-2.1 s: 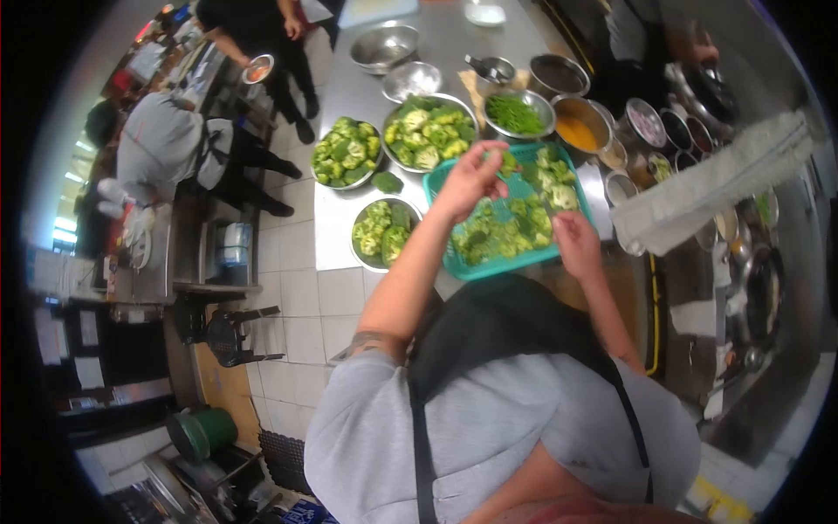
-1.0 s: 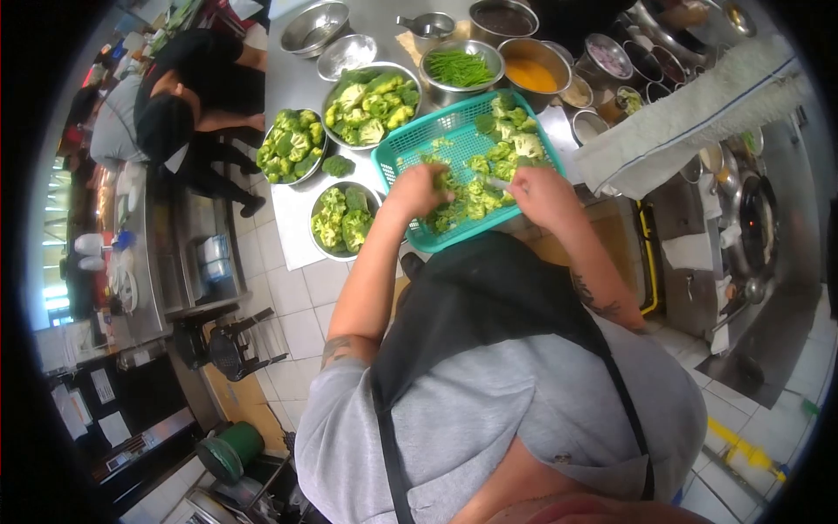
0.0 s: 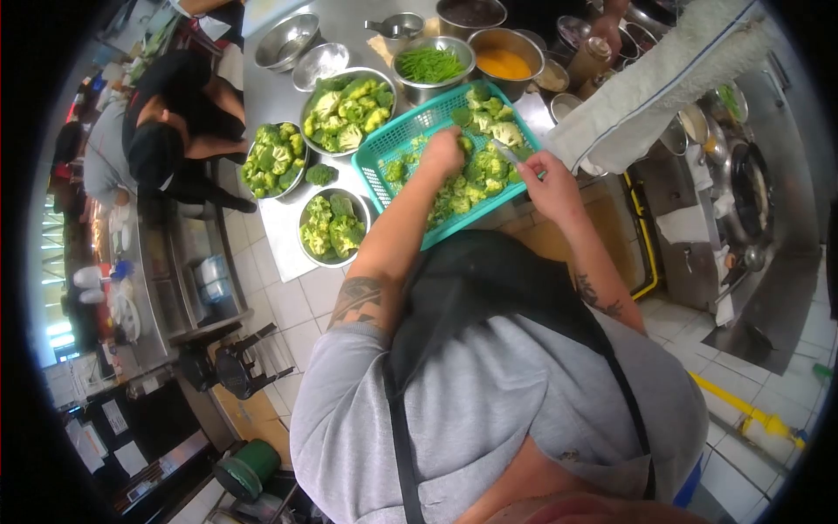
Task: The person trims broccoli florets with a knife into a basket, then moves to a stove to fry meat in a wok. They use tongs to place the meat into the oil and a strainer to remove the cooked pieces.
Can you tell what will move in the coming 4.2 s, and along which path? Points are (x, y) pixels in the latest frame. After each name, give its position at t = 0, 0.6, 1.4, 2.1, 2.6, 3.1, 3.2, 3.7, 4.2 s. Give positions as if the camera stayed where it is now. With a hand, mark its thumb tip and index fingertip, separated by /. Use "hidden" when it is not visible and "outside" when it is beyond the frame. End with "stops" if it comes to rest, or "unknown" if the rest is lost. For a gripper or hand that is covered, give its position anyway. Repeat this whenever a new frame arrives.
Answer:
small paring knife: (509, 156) (491, 159) (512, 152) (478, 150) (467, 162) (475, 150) (473, 150) (470, 157) (466, 158)
broccoli floret: (462, 143) (471, 160) hidden hidden hidden hidden hidden hidden hidden
broccoli floret: hidden hidden (466, 119) (450, 151) (447, 154) hidden hidden hidden hidden
left hand: (469, 154)/(461, 134) (476, 163)/(475, 144) (465, 136)/(463, 114) (450, 152)/(460, 137) (453, 159)/(460, 141) (446, 205)/(432, 165) (439, 201)/(434, 171) (435, 205)/(438, 176) (435, 197)/(430, 171)
right hand: (521, 165)/(528, 167) (503, 169)/(506, 167) (523, 161)/(531, 165) (489, 159)/(490, 152) (477, 166)/(475, 165) (486, 159)/(485, 156) (484, 164)/(483, 161) (478, 165)/(478, 162) (474, 168)/(473, 164)

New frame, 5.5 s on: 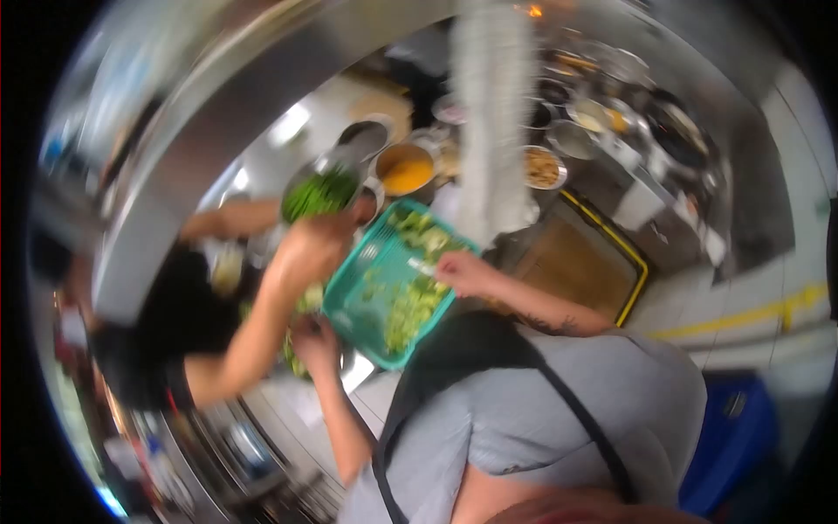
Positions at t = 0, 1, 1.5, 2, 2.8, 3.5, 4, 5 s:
teal plastic basket: (397, 283) (397, 283) (397, 281) (400, 284) (404, 306) (399, 300) stops
small paring knife: (423, 267) (459, 264) hidden hidden (457, 230) (448, 224) (407, 255) (510, 266)
left hand: (324, 317)/(308, 310) (395, 268)/(394, 264) (399, 298)/(388, 292) (415, 261)/(400, 273) (441, 293)/(398, 297) (457, 286)/(423, 272) (431, 250)/(436, 259) (127, 159)/(122, 157)
right hand: (435, 276)/(441, 276) (454, 270)/(456, 271) (453, 237)/(453, 218) (457, 239)/(459, 235) (446, 249)/(451, 249) (455, 230)/(453, 216) (445, 253)/(424, 216) (537, 278)/(528, 267)

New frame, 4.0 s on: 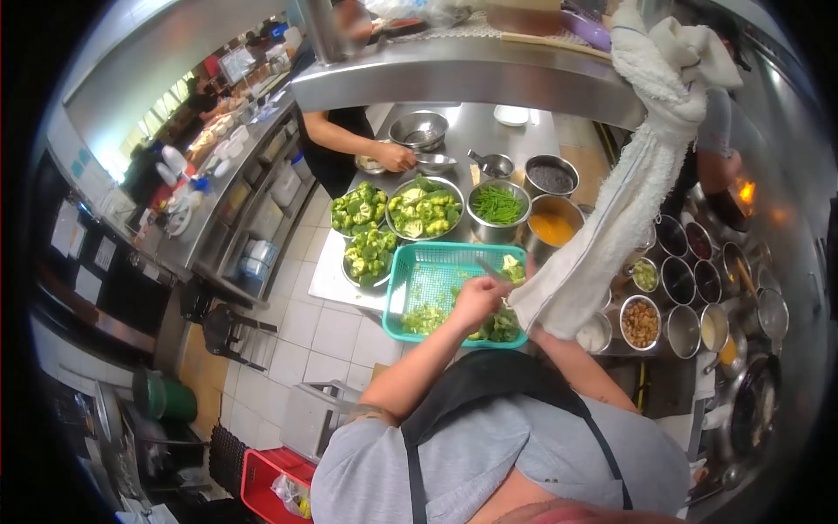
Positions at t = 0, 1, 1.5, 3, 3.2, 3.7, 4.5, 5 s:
small paring knife: (492, 271) (539, 349) (514, 321) hidden hidden hidden hidden hidden
orange knife sheath: hidden hidden (293, 92) (370, 224) (442, 45) hidden hidden hidden
handful of broccoli florets: hidden (468, 311) (468, 311) (468, 311) (468, 311) (468, 311) (488, 308) (487, 296)
left hand: (509, 285)/(506, 294) (384, 30)/(381, 25) (259, 96)/(271, 103) (314, 219)/(338, 169) (255, 193)/(248, 127) (377, 292)/(370, 287) (485, 336)/(483, 284) (487, 322)/(489, 277)
right hand: (514, 296)/(529, 260) (545, 377)/(549, 364) (526, 347)/(524, 332) (463, 255)/(415, 225) (525, 107)/(463, 51) (376, 50)/(380, 44) (495, 334)/(493, 294) (494, 315)/(489, 283)

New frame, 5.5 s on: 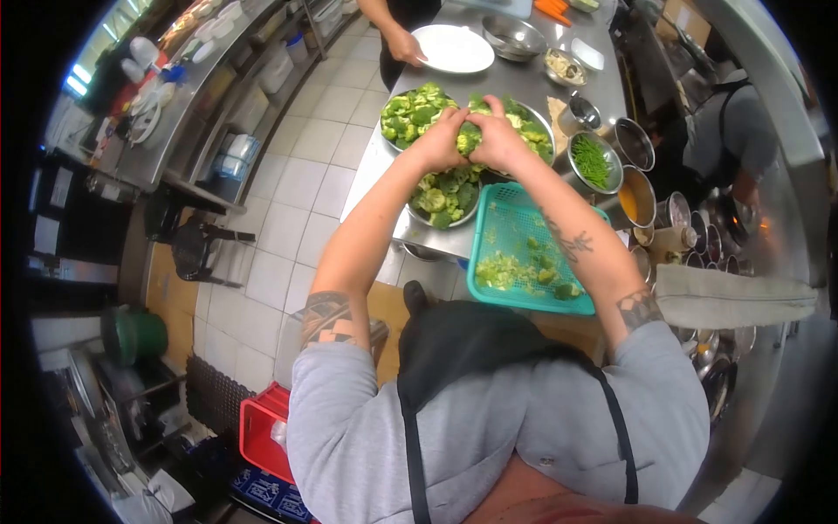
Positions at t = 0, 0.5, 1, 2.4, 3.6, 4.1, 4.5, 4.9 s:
teal plastic basket: (537, 249) (537, 249) (537, 249) (537, 249) (537, 249) (537, 249) (537, 249) (550, 285)
small handful of broccoli florets: hidden hidden (581, 234) (442, 121) hidden hidden hidden hidden
few broccoli florets: hidden hidden hidden hidden (551, 290) (545, 248) (515, 236) (615, 217)
left hand: (467, 164)/(469, 110) (447, 154)/(450, 104) (514, 273)/(517, 248) (441, 145)/(437, 101) (387, 152)/(383, 152) (382, 166)/(377, 162) (456, 266)/(451, 273) (470, 290)/(470, 291)
right hand: (476, 156)/(464, 116) (490, 143)/(507, 112) (585, 248)/(594, 228) (443, 124)/(446, 111) (546, 300)/(555, 279) (539, 258)/(538, 241) (510, 255)/(507, 243) (603, 234)/(604, 219)

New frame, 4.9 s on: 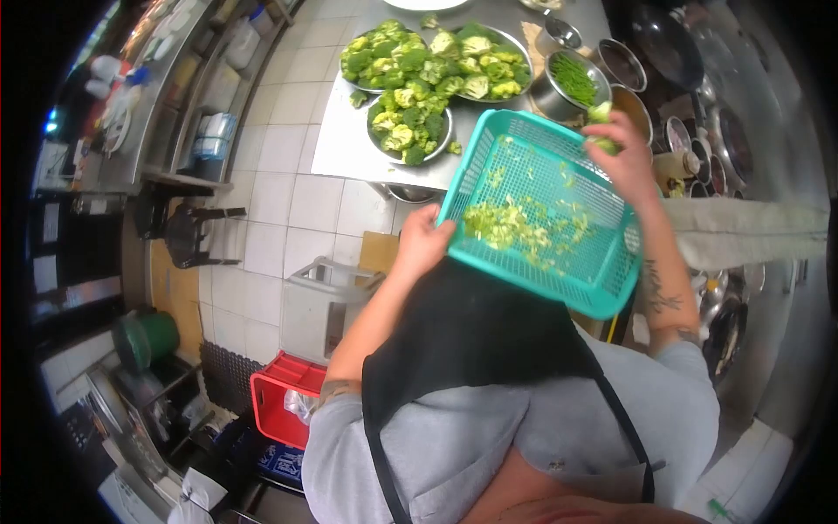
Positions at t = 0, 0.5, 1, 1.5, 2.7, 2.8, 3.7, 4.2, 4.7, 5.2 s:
teal plastic basket: (541, 212) (320, 221) (224, 196) (218, 193) (145, 376) (136, 389) (116, 433) (121, 433) (110, 318) (158, 236)
few broccoli florets: (602, 128) (490, 53) hidden hidden hidden hidden hidden hidden hidden hidden
left hand: (448, 222)/(449, 224) (283, 328)/(281, 316) (208, 286)/(208, 277) (198, 264)/(199, 259) (157, 419)/(158, 416) (153, 430)/(154, 427) (141, 448)/(144, 444) (129, 453)/(132, 449) (104, 348)/(105, 333) (123, 242)/(133, 222)
right hand: (591, 147)/(590, 131) (490, 60)/(483, 52) (466, 52)/(470, 46) (529, 69)/(531, 71) (114, 336)/(113, 350) (119, 346)/(118, 356) (123, 431)/(123, 429) (117, 410)/(116, 412) (98, 296)/(99, 283) (144, 277)/(162, 259)

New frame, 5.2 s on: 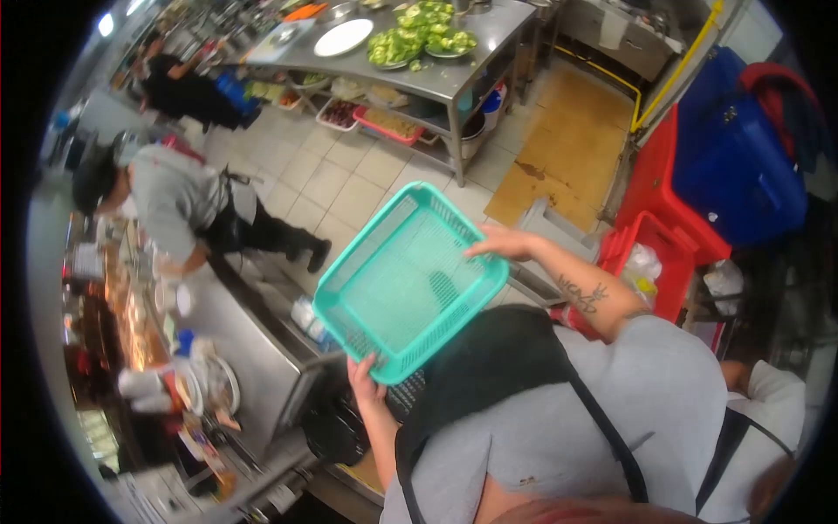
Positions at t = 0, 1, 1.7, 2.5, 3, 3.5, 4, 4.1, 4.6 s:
teal plastic basket: (410, 282) (542, 69) (526, 50) (530, 50) (521, 58) (513, 66) stops
small steel bowl: (397, 52) (461, 22) (506, 3) outside (499, 6) stops
loose bunch of broccoli florets: hidden hidden (464, 36) (464, 36) (471, 33) (507, 40) hidden hidden hidden
left hand: (373, 357)/(360, 332) (446, 61)/(434, 62) (490, 31)/(488, 27) (493, 14)/(489, 14) (482, 34)/(466, 31) (516, 43)/(502, 31) (506, 39)/(492, 27) (503, 36)/(492, 25) (458, 42)/(451, 40)
right hand: (465, 253)/(454, 232) (582, 62)/(577, 66) (554, 43)/(547, 45) (558, 44)/(547, 45) (549, 45)/(537, 48) (543, 52)/(530, 55) stops

